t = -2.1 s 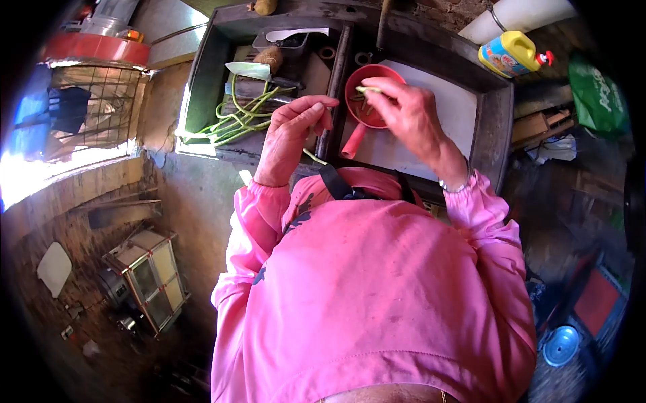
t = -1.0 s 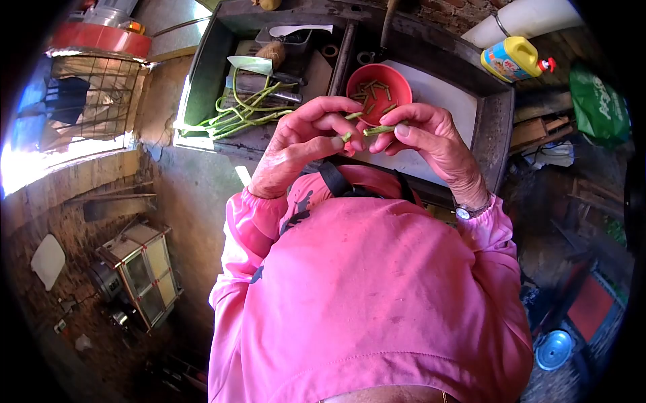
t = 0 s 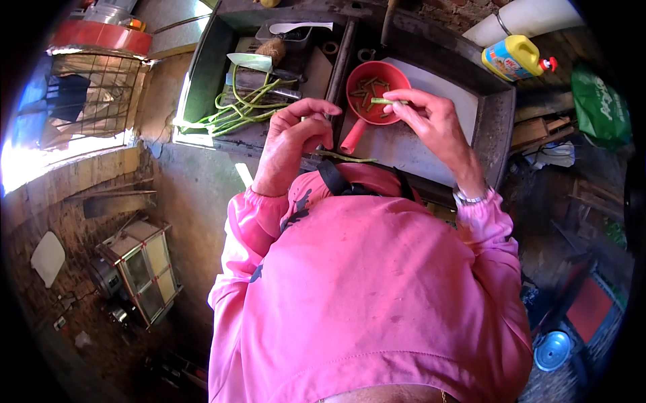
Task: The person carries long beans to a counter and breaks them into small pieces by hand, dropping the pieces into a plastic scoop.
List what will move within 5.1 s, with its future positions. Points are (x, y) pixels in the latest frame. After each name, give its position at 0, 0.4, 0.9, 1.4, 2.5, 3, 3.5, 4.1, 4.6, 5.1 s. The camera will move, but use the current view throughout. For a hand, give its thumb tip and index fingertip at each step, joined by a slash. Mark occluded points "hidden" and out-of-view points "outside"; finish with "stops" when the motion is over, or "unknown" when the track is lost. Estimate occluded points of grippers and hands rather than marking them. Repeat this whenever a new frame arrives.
long green bean: (327, 152) (328, 132) (356, 101) (359, 99) (361, 127) (312, 116) (338, 125) (324, 111) (333, 131) (327, 141)
left hand: (323, 123)/(338, 114) (312, 74)/(335, 71) (364, 110)/(368, 105) (349, 113)/(356, 98) (362, 128)/(351, 135) (316, 116)/(317, 132) (337, 125)/(332, 133) (319, 123)/(316, 121) (329, 141)/(320, 142) (325, 149)/(322, 143)
right hand: (394, 108)/(386, 97) (353, 121)/(349, 98) (355, 123)/(353, 118) (404, 99)/(405, 69) (398, 136)/(387, 150) (471, 50)/(451, 49) (376, 93)/(369, 89) (395, 105)/(394, 117) (395, 78)/(392, 89) (367, 106)/(365, 91)

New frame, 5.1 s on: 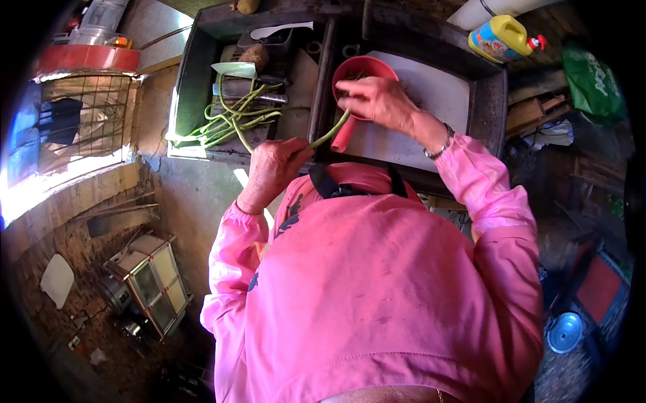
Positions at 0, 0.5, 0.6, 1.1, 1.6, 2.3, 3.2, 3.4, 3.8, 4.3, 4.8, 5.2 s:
long green bean: (311, 145) (302, 137) (306, 135) (302, 143) (302, 127) (316, 139) (312, 138) (316, 139) (325, 134) (304, 135) (323, 141) (330, 130)
left hand: (310, 153)/(306, 148) (297, 145)/(294, 138) (304, 145)/(299, 141) (301, 150)/(298, 146) (301, 138)/(296, 132) (309, 149)/(308, 142) (310, 147)/(308, 141) (314, 148)/(311, 141) (320, 142)/(320, 133) (303, 146)/(298, 143) (317, 148)/(317, 140) (327, 138)/(323, 135)
right hand: (349, 105)/(346, 90) (346, 134)/(353, 132) (345, 121)/(350, 125) (356, 94)/(358, 86) (344, 119)/(351, 122) (341, 125)/(343, 112) (363, 97)/(368, 100) (362, 92)/(366, 85) (342, 141)/(347, 132) (380, 89)/(382, 99) (337, 143)/(335, 129) (339, 132)/(349, 137)

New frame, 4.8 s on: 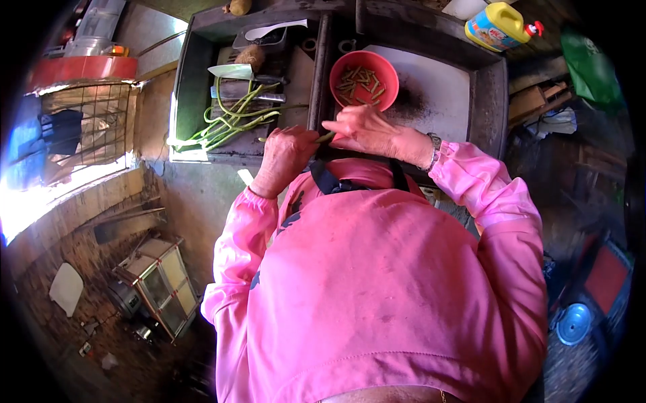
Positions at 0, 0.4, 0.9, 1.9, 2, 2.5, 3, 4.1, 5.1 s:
long green bean: (321, 139) (328, 127) (326, 132) (321, 134) (323, 135) (320, 122) (322, 127) (324, 118) (325, 117)
left hand: (315, 146)/(315, 139) (325, 136)/(321, 133) (323, 144)/(327, 127) (306, 140)/(307, 134) (309, 140)/(309, 136) (309, 131)/(314, 138) (311, 138)/(314, 140) (315, 120)/(322, 132) (317, 122)/(329, 126)
right hand: (336, 141)/(333, 127) (337, 129)/(348, 134) (356, 95)/(358, 86) (344, 140)/(350, 138) (345, 140)/(352, 138) (339, 116)/(340, 125) (361, 84)/(363, 77) (336, 114)/(331, 128) (348, 117)/(343, 108)

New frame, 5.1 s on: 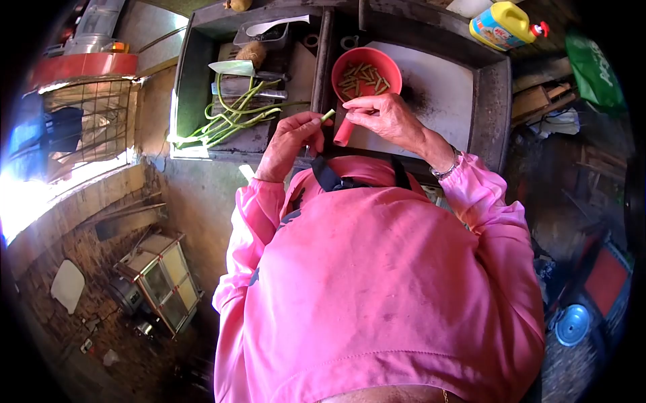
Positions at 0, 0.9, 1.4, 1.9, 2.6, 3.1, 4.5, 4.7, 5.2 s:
long green bean: (327, 116) (323, 134) (330, 135) (327, 133) (327, 136) (328, 122) hidden hidden hidden
left hand: (319, 121)/(330, 125) (316, 119)/(327, 129) (330, 140)/(339, 144) (323, 138)/(329, 130) (318, 140)/(325, 140) (320, 142)/(326, 136) (299, 153)/(299, 140) (264, 140)/(261, 130) (246, 112)/(248, 109)
right hand: (351, 116)/(345, 106) (344, 130)/(344, 129) (338, 135)/(330, 122) (336, 137)/(334, 131) (334, 134)/(331, 129) (339, 111)/(331, 113) (371, 88)/(374, 81) (357, 103)/(357, 96) (346, 112)/(346, 105)

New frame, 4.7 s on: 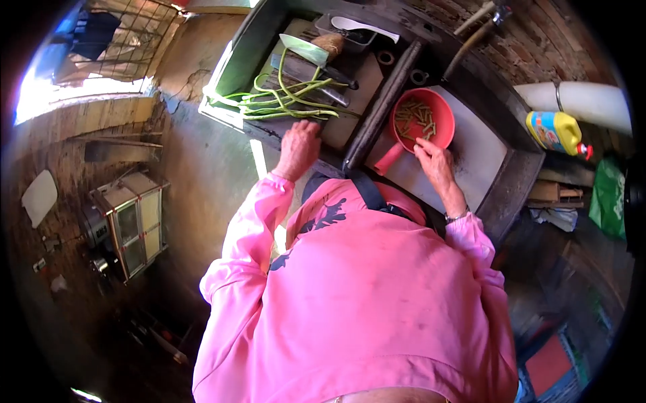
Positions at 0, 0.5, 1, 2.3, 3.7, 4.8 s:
long green bean: (293, 98) (294, 98) (317, 100) (320, 168) (357, 174) (342, 160)
left hand: (316, 141)/(316, 130) (303, 101)/(305, 99) (299, 108)/(304, 99) (377, 174)/(380, 162) (360, 179)/(360, 172) (351, 168)/(351, 165)
right hand: (417, 147)/(418, 140) (404, 151)/(406, 144) (388, 139)/(375, 144) (385, 186)/(384, 172) (444, 187)/(438, 175) (510, 153)/(489, 136)

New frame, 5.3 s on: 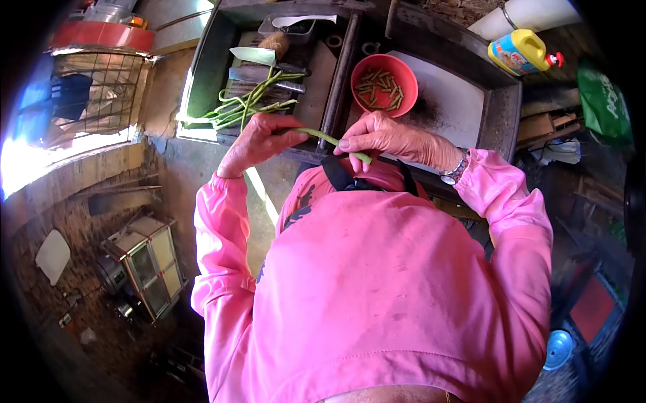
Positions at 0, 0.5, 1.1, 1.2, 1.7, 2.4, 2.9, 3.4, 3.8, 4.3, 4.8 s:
long green bean: (299, 130) (296, 114) (310, 116) (314, 117) (296, 95) (294, 126) (302, 142) (310, 130) (318, 124) (332, 120) (314, 113)
left hand: (305, 135)/(304, 133) (302, 119)/(300, 123) (314, 124)/(312, 122) (317, 124)/(315, 121) (297, 104)/(299, 107) (293, 136)/(293, 124) (297, 149)/(290, 139) (313, 141)/(308, 138) (322, 135)/(319, 131) (329, 127)/(329, 124) (306, 120)/(309, 121)
right hand: (343, 142)/(341, 155) (391, 62)/(378, 67) (341, 113)/(336, 105) (334, 124)/(334, 121) (369, 62)/(355, 71) (342, 121)/(333, 142) (346, 148)/(347, 160) (332, 103)/(327, 116) (375, 68)/(370, 78) (349, 119)/(343, 100) (358, 114)/(350, 125)

